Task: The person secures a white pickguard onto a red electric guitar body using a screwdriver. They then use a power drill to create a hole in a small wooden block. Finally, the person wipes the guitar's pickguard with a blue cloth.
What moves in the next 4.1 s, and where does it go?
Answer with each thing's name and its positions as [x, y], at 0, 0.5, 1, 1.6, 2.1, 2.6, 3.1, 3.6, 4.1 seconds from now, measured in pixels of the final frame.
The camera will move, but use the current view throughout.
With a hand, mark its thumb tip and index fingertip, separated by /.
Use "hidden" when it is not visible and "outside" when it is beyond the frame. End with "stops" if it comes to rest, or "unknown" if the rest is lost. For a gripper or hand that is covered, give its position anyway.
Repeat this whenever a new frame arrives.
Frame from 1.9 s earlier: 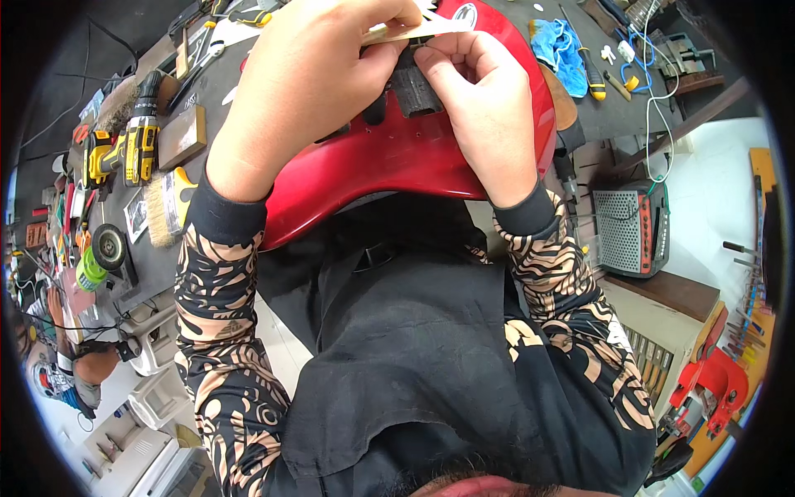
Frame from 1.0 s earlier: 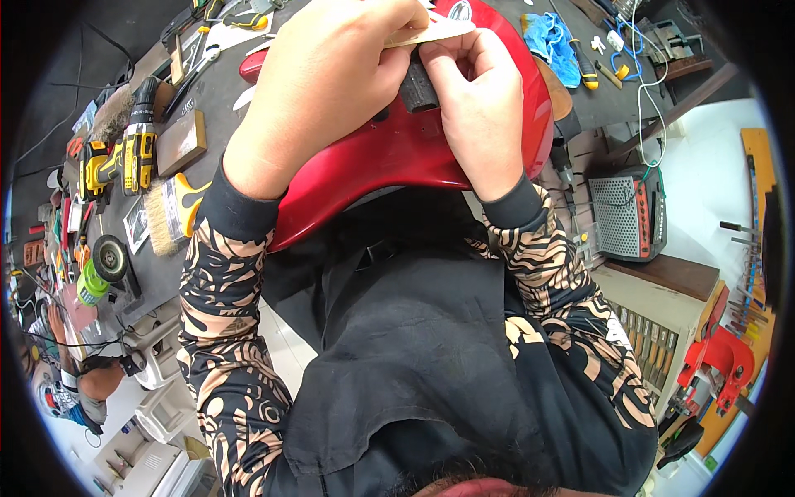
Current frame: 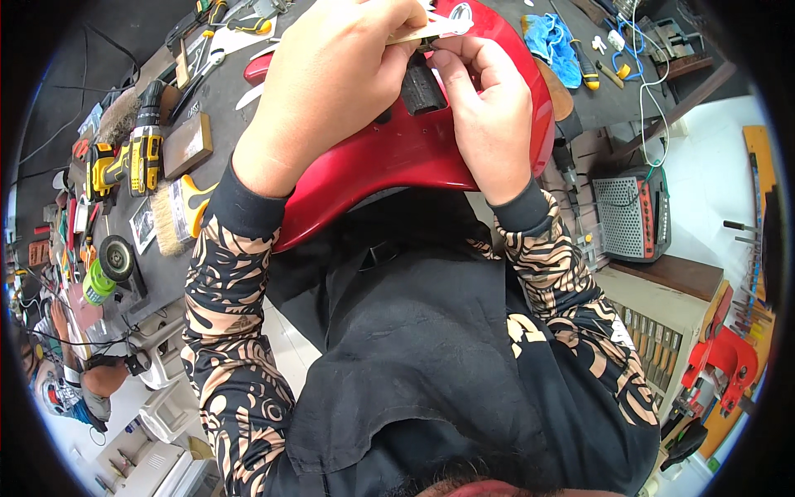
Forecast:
cream-white pickguard with pickups: [405, 35] [408, 33] [422, 38] [420, 33] [413, 40] [412, 47] [403, 46] stops
left hand: [403, 36]/[411, 26] [406, 35]/[414, 24] [412, 44]/[428, 27] [411, 38]/[401, 31] [414, 44]/[405, 34] [411, 45]/[403, 38] [410, 44]/[404, 32] [408, 43]/[400, 29] [404, 45]/[408, 28]
right hand: [439, 56]/[442, 47] [432, 52]/[436, 45] [434, 42]/[432, 41] [436, 48]/[432, 44] [436, 47]/[434, 42] [481, 38]/[462, 11] [443, 33]/[425, 23] [439, 32]/[421, 20] [457, 46]/[431, 25]

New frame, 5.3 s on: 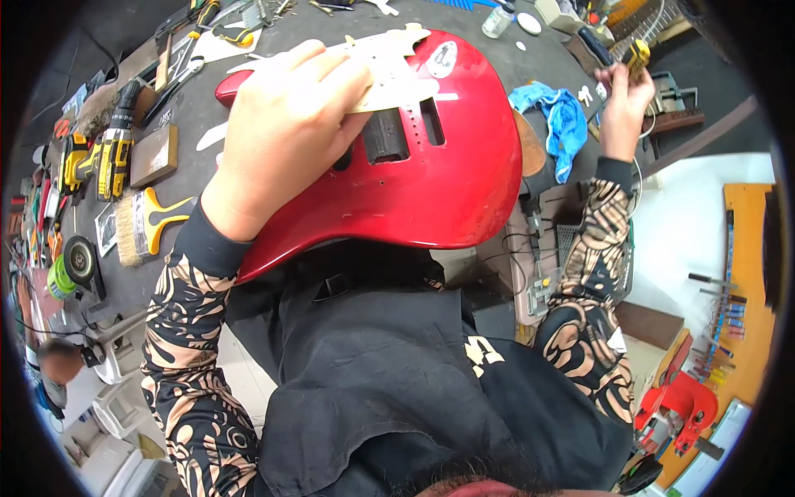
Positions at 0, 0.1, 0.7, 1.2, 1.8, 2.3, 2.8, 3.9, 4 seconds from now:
cream-white pickguard with pickups: [383, 75] [388, 71] [389, 77] [389, 93] [397, 97] [396, 96] [391, 96] [383, 95] [384, 96]
black and yellow screwdriver: [631, 70] [623, 81] [575, 19] [351, 28] [344, 31] [345, 35] [348, 47] [352, 77] [355, 77]
right hand: [619, 67]/[629, 65] [617, 78]/[627, 72] [607, 17]/outside outside outside outside outside outside outside

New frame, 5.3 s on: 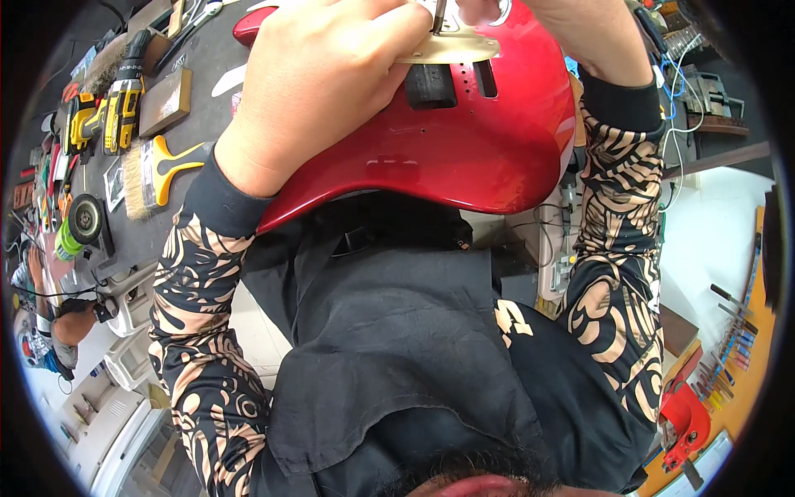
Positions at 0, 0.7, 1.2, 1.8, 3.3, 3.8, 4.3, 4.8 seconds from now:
cream-white pickguard with pickups: [429, 47] [352, 12] [388, 52] stops
black and yellow screwdriver: [441, 7] outside outside outside outside outside outside outside
left hand: [407, 38]/[405, 37] [401, 126]/[444, 67] [302, 78]/[306, 42] [429, 8]/outside [411, 18]/[435, 13] outside outside outside

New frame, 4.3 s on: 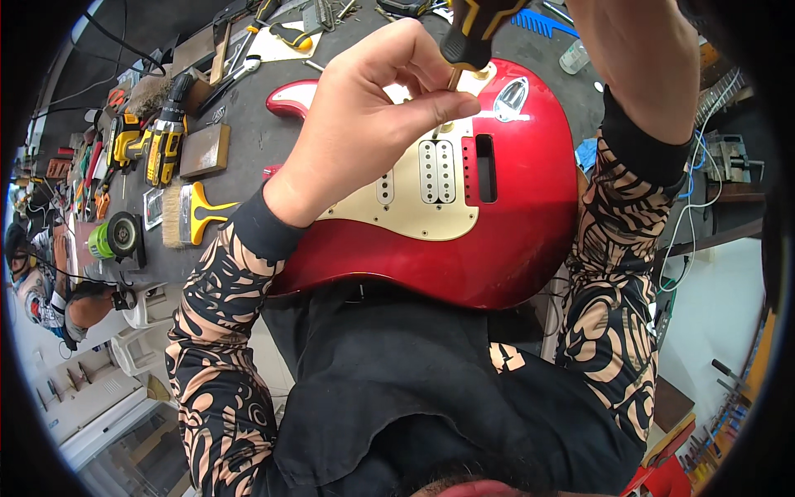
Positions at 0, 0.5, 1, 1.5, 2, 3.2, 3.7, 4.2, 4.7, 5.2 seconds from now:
black and yellow screwdriver: [462, 62] [471, 63] [463, 60] [459, 59] [478, 52] [453, 52] [459, 50] [433, 53] [240, 34] [319, 54]
left hand: [454, 102]/[453, 73] [456, 99]/[465, 80] [474, 97]/[466, 76] [448, 83]/[469, 60] [472, 98]/[466, 71] [464, 97]/[469, 70] [490, 96]/[472, 63] [425, 14]/[400, 18] [234, 59]/[233, 51] [297, 73]/[297, 56]

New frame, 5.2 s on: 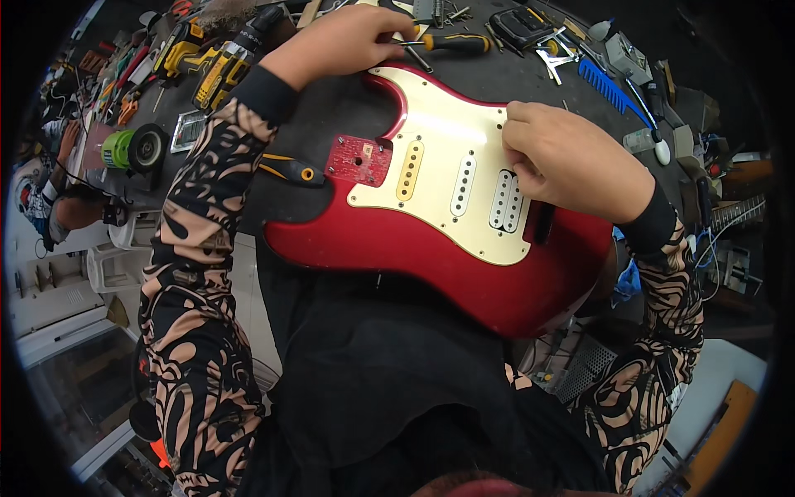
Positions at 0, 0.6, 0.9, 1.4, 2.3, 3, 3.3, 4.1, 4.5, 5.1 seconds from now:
yellow and black cordless drill: [216, 67] [216, 67] [216, 67] [224, 67] [242, 349] [296, 341] [298, 340] [299, 342] [303, 339] [316, 339]
small metal screw: hidden hidden hidden hidden hidden [275, 268] [284, 265] [297, 263] [317, 248] [362, 230]
left hand: [402, 51]/[406, 34] [398, 60]/[404, 37] [230, 136]/[238, 116] [193, 70]/[230, 38] [271, 378]/[210, 302] [276, 344]/[277, 301] [283, 344]/[278, 305] [294, 333]/[282, 332] [296, 331]/[285, 327] [291, 317]/[309, 296]
right hand: [526, 160]/[531, 155] [540, 165]/[541, 155] [558, 154]/[561, 149] [648, 217]/[645, 196] [234, 191]/[208, 206] [295, 236]/[267, 253] [302, 237]/[277, 256] [318, 243]/[288, 255] [315, 240]/[282, 244] [270, 264]/[272, 252]

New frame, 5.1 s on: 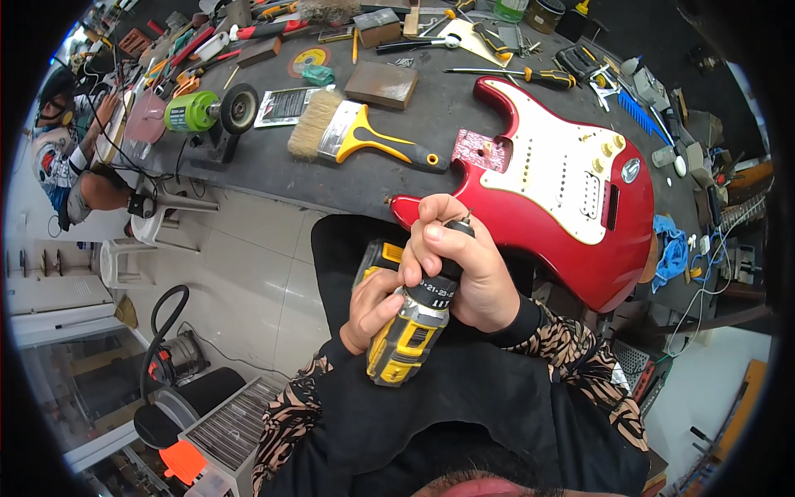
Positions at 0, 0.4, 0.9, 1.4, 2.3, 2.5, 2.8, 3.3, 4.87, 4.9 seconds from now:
yellow and black cordless drill: [410, 323] [308, 283] [264, 315] [312, 340] [329, 344] [329, 344] [330, 344] [330, 342] [328, 331] [326, 330]
small brown block: [380, 84] [380, 84] [367, 216] [377, 260] [387, 260] [386, 263] [387, 263] [390, 259] stops
small metal screw: [467, 217] [406, 218] [313, 221] [368, 263] [388, 266] stops
left hand: [391, 299]/[406, 280] [342, 284]/[277, 255] [291, 336]/[239, 276] [333, 351]/[290, 310] [347, 346]/[314, 312] [346, 347]/[314, 313] [346, 346]/[314, 313] [349, 345]/[315, 309] [345, 343]/[321, 301] [345, 342]/[320, 300]
right hand: [430, 226]/[423, 219] [380, 110]/[380, 56] [386, 197]/[362, 190] [381, 284]/[371, 249] [392, 284]/[385, 247] [391, 286]/[386, 253] [392, 285]/[385, 252] [401, 281]/[389, 243] [416, 270]/[394, 235] [417, 270]/[394, 235]

